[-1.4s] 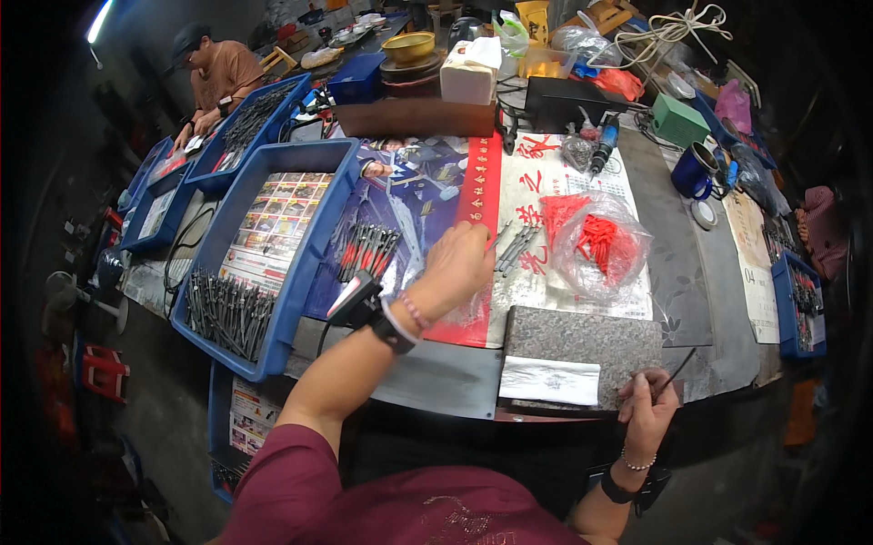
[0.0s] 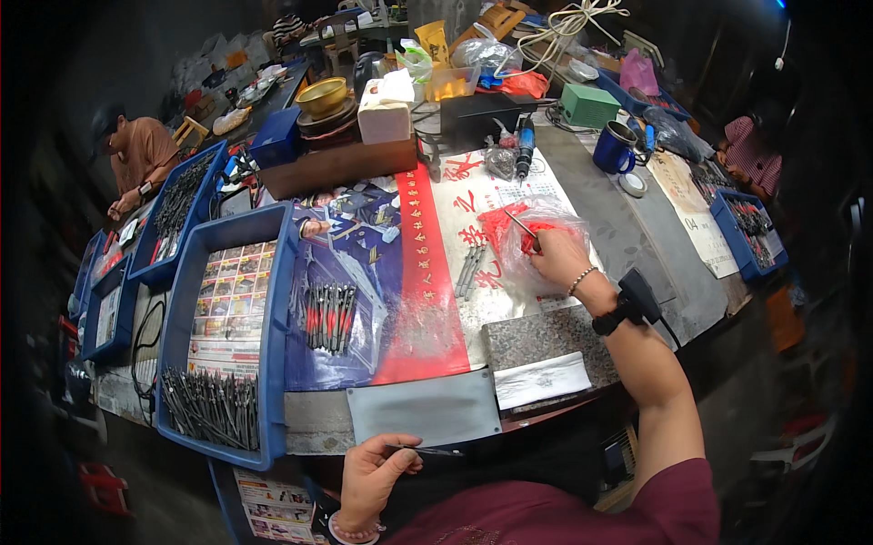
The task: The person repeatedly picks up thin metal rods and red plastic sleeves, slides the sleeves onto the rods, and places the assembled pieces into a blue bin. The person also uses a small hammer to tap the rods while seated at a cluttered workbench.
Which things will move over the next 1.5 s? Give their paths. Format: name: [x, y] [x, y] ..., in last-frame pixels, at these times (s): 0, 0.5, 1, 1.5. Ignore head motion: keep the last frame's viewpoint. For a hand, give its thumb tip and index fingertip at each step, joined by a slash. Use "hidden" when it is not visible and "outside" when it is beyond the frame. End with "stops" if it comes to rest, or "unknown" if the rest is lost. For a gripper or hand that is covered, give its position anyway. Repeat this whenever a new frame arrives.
long thin metal hand tool: [522, 228] [550, 230] [566, 374] [569, 380]
dark metal rod piece: [427, 451] [435, 441] [495, 437] [495, 446]
left hand: [411, 450]/[415, 438] [420, 436]/[427, 428] [493, 428]/[499, 413] [496, 427]/[500, 424]
right hand: [534, 254]/[539, 248] [565, 263]/[570, 257] [534, 421]/[537, 413] [538, 418]/[530, 419]

